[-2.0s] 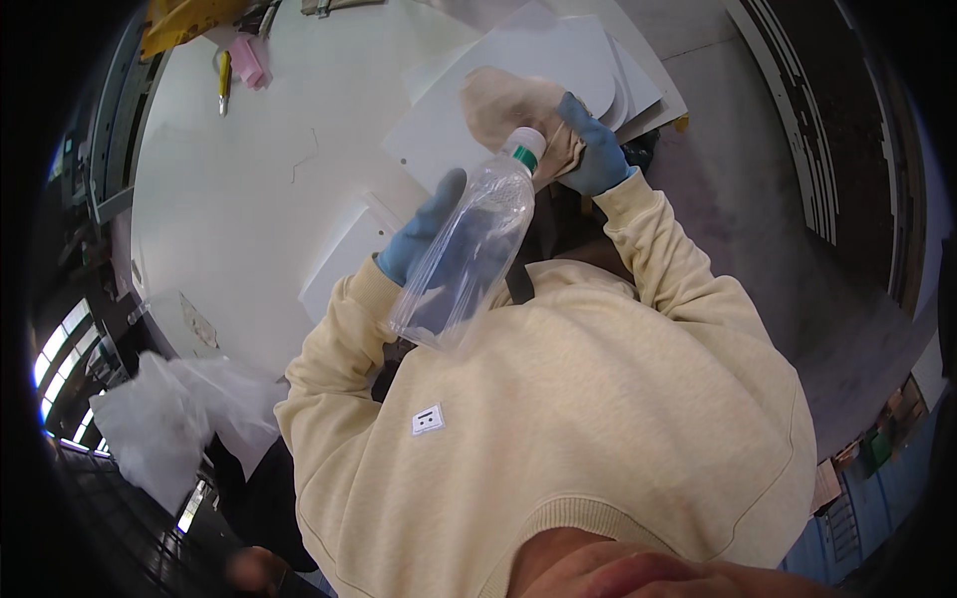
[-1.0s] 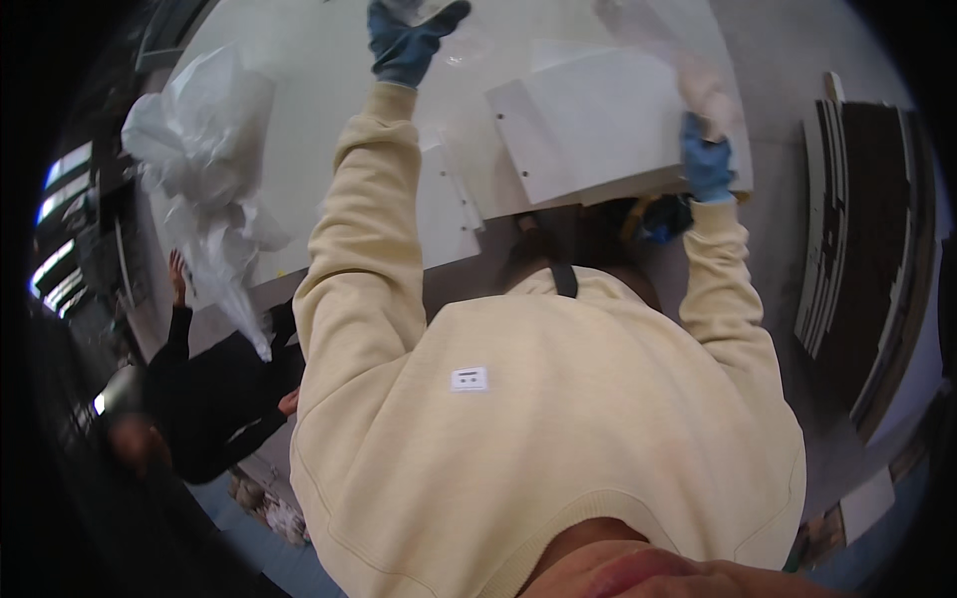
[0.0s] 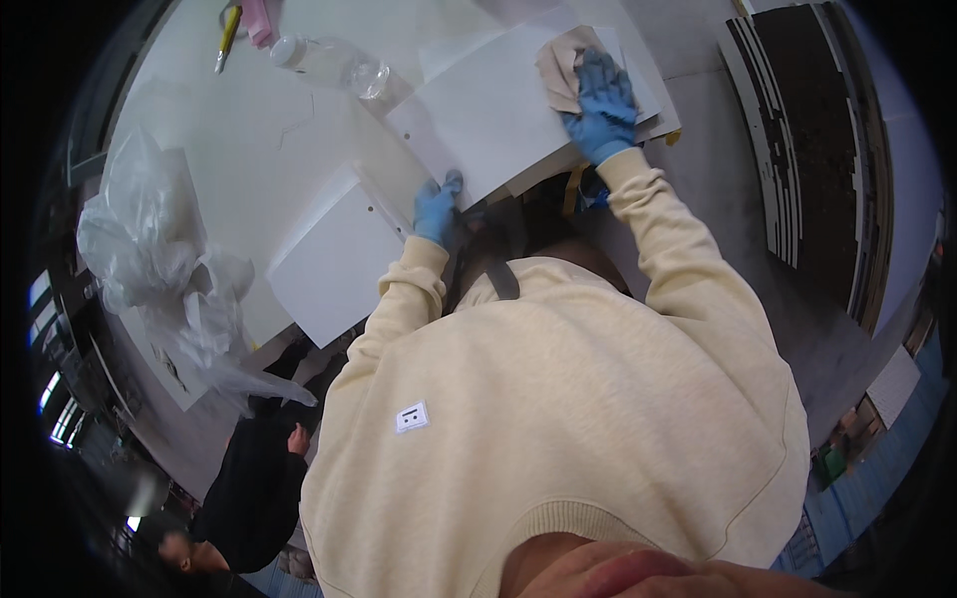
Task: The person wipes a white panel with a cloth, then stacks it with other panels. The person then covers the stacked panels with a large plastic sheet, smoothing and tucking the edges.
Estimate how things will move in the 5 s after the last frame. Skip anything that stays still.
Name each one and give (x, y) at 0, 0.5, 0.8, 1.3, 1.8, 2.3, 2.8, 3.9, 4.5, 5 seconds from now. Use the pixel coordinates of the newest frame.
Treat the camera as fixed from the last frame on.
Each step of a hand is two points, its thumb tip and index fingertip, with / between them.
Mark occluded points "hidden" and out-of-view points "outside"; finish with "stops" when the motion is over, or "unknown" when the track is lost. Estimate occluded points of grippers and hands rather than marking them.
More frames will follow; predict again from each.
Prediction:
beige cloth: (571, 67) (547, 61) (496, 110) (487, 126) (472, 119) (440, 124) (545, 16) (428, 156) (420, 191) (344, 288)
white panel with drilled holes: (498, 114) (498, 115) (498, 114) (501, 113) (503, 112) (518, 101) (466, 140) (323, 262) (342, 255) (304, 284)
left hand: (453, 173)/(457, 171) (455, 180)/(455, 174) (448, 181)/(452, 178) (442, 175)/(446, 179) (443, 178)/(446, 179) (454, 183)/(451, 172) (423, 221)/(423, 198) (296, 305)/(308, 298) (308, 302)/(305, 306) (321, 255)/(288, 243)
right hand: (543, 103)/(556, 65) (523, 95)/(530, 68) (503, 136)/(505, 103) (501, 153)/(495, 118) (487, 144)/(476, 108) (457, 133)/(443, 105) (547, 27)/outside (421, 186)/(436, 175) (430, 208)/(425, 171) (367, 282)/(330, 279)

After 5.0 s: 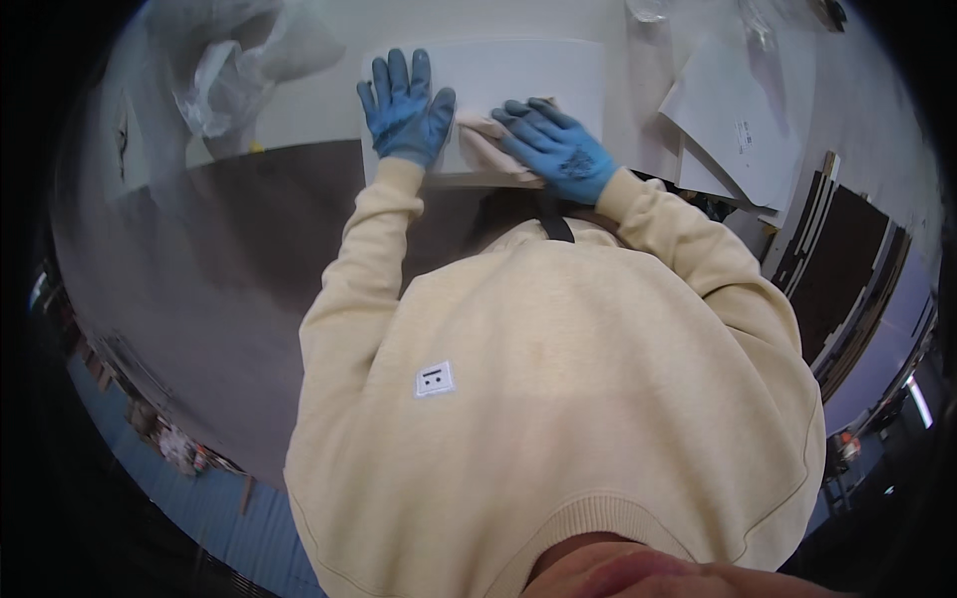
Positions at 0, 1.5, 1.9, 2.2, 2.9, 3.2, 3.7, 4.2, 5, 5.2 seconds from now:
beige cloth: (493, 142) (470, 166) (460, 168) (584, 154) (526, 177) (488, 160) (528, 175) (517, 173) (524, 112) (523, 127)
right hand: (520, 154)/(496, 121) (501, 180)/(472, 151) (480, 182)/(451, 154) (613, 171)/(589, 151) (550, 193)/(522, 157) (520, 178)/(497, 146) (553, 186)/(530, 159) (545, 182)/(518, 154) (542, 138)/(535, 103) (554, 137)/(536, 102)

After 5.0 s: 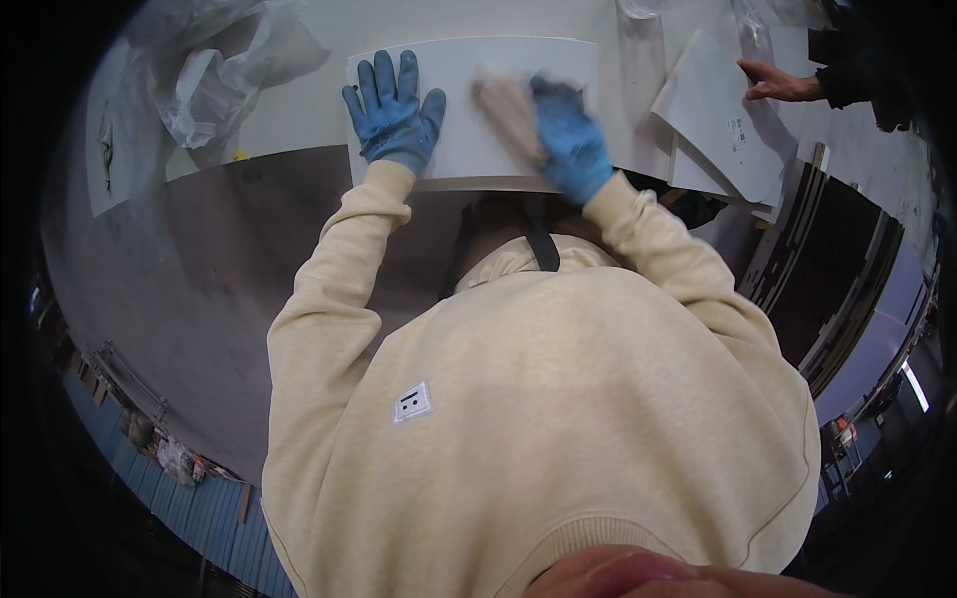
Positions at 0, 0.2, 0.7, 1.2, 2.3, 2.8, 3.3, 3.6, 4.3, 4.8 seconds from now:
beige cloth: (513, 114) (513, 129) (677, 125) (663, 150) (796, 208) (773, 159) (791, 140) (777, 105) (647, 101) (437, 64)
white panel with drilled holes: (471, 109) (472, 106) (484, 100) (366, 65) stops
white rounded panel with label: (691, 169) (691, 169) (691, 169) (730, 148) (736, 155) (734, 152) (795, 166) (747, 169) (479, 104) (475, 97)
left hand: (439, 96)/(411, 56) (435, 97)/(407, 57) (418, 94)/(394, 54) (664, 147)/(687, 110) (657, 156)/(674, 115) (703, 136)/(662, 122) (769, 187)/(772, 151) (673, 178)/(688, 165) (410, 154)/(428, 133) (414, 142)/(357, 121)
right hand: (532, 140)/(524, 104) (544, 138)/(526, 103) (673, 138)/(686, 119) (670, 184)/(683, 162) (782, 204)/(798, 205) (776, 168)/(775, 164) (802, 162)/(783, 144) (770, 141)/(765, 123) (654, 113)/(652, 96) (455, 80)/(451, 49)

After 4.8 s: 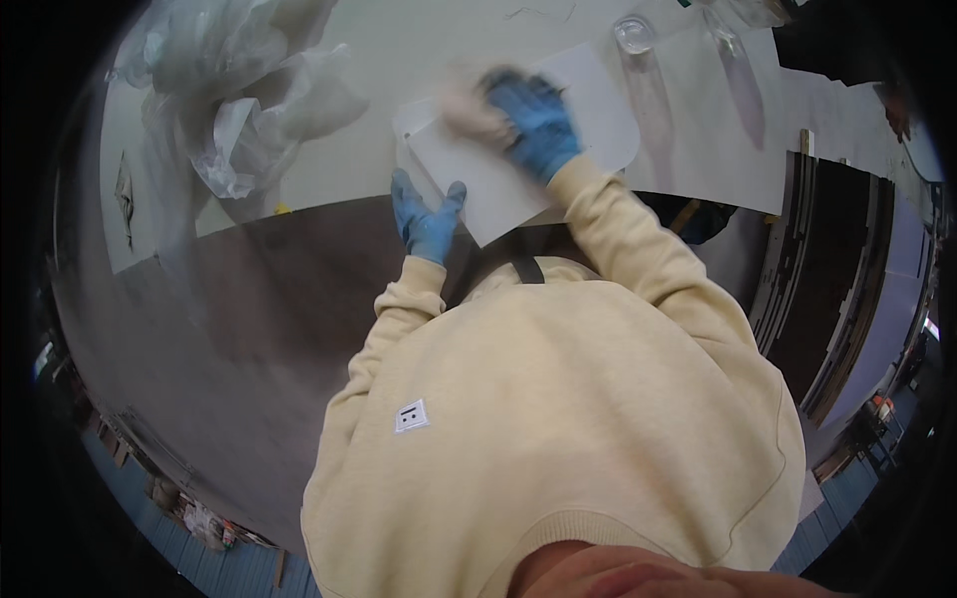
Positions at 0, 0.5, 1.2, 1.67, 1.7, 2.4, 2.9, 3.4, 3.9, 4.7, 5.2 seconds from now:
beige cloth: (478, 112) (456, 167) (668, 110) (538, 84) (556, 70) (541, 170) (577, 90) (476, 117) (612, 121) (522, 147) (593, 146)
left hand: (457, 189)/(399, 172) (452, 188)/(403, 168) (455, 188)/(396, 170) (431, 147)/(399, 133) (430, 147)/(399, 134) (434, 147)/(405, 129) (432, 145)/(402, 127) (500, 177)/(453, 135) (497, 183)/(456, 136) stops
right hand: (496, 126)/(491, 98) (491, 200)/(471, 173) (650, 116)/(661, 101) (536, 118)/(548, 75) (544, 107)/(561, 66) (558, 202)/(547, 173) (569, 126)/(571, 92) (490, 154)/(481, 122) (610, 160)/(623, 127) (544, 178)/(541, 147) (601, 164)/(596, 135)

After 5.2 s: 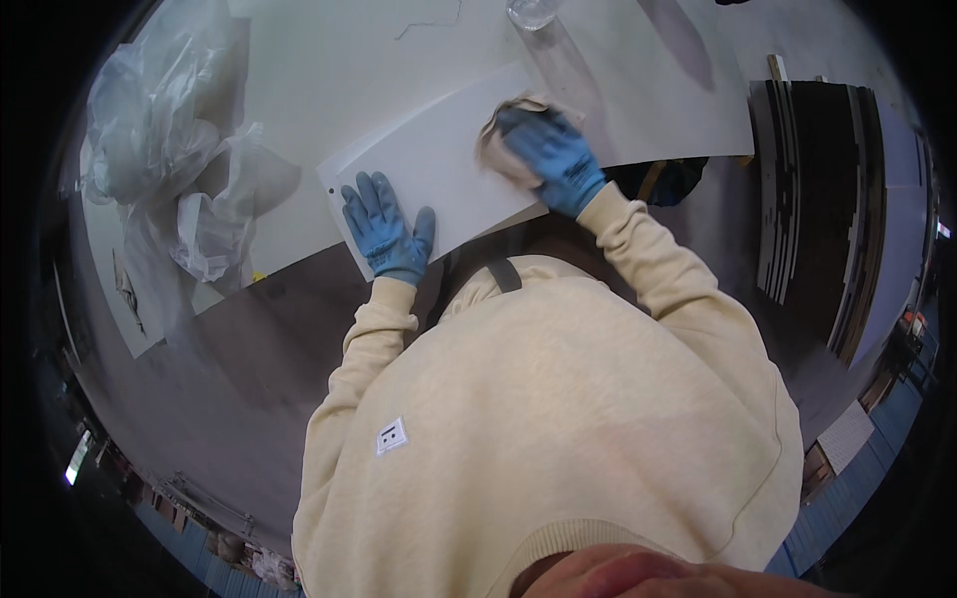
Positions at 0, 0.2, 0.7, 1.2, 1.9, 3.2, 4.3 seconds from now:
beige cloth: (511, 144) (592, 42) (594, 42) (594, 42) (594, 42) (594, 42) hidden
white panel with drilled holes: (332, 176) (332, 176) (334, 176) (407, 128) hidden hidden hidden
white rounded panel with label: (452, 167) (454, 166) (457, 163) (452, 176) (493, 195) (842, 209) (888, 133)
left hand: (429, 209)/(379, 172) (427, 212)/(378, 176) (350, 214)/(363, 220) (352, 215)/(374, 203) (374, 231)/(400, 200) (842, 149)/(830, 149) (885, 92)/(875, 92)
right hand: (523, 159)/(505, 133) (586, 60)/(614, 24) (546, 140)/(557, 144) (535, 141)/(546, 140) (575, 186)/(581, 161) (850, 259)/(843, 250) (899, 168)/(891, 170)

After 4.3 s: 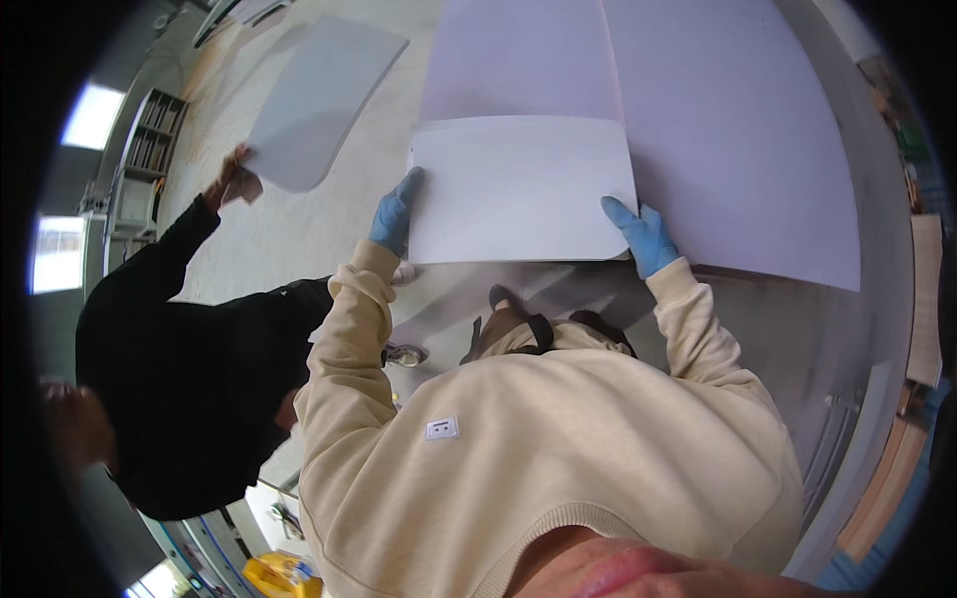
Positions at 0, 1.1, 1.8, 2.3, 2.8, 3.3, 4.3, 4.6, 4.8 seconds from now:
white rounded panel with label: (520, 190) (515, 205) (504, 204) (515, 203) (554, 199) (551, 177) (544, 29) stops
white rounded panel with label: (318, 102) (318, 102) (503, 68) (517, 82) (550, 88) stops
left hand: (413, 168)/(429, 177) (412, 183)/(406, 194) (373, 189)/(390, 195) (392, 181)/(402, 184) (482, 210)/(449, 187) (474, 220)/(472, 211) (483, 32)/(473, 46) (485, 39)/(467, 48) (484, 41)/(468, 48)
right hand: (606, 199)/(610, 189) (629, 98)/(653, 92) (550, 96)/(544, 85) (589, 86)/(589, 75) (639, 213)/(656, 210) (658, 176)/(664, 154) (600, 26)/(621, 24) (604, 38)/(618, 37) (613, 27)/(626, 20)

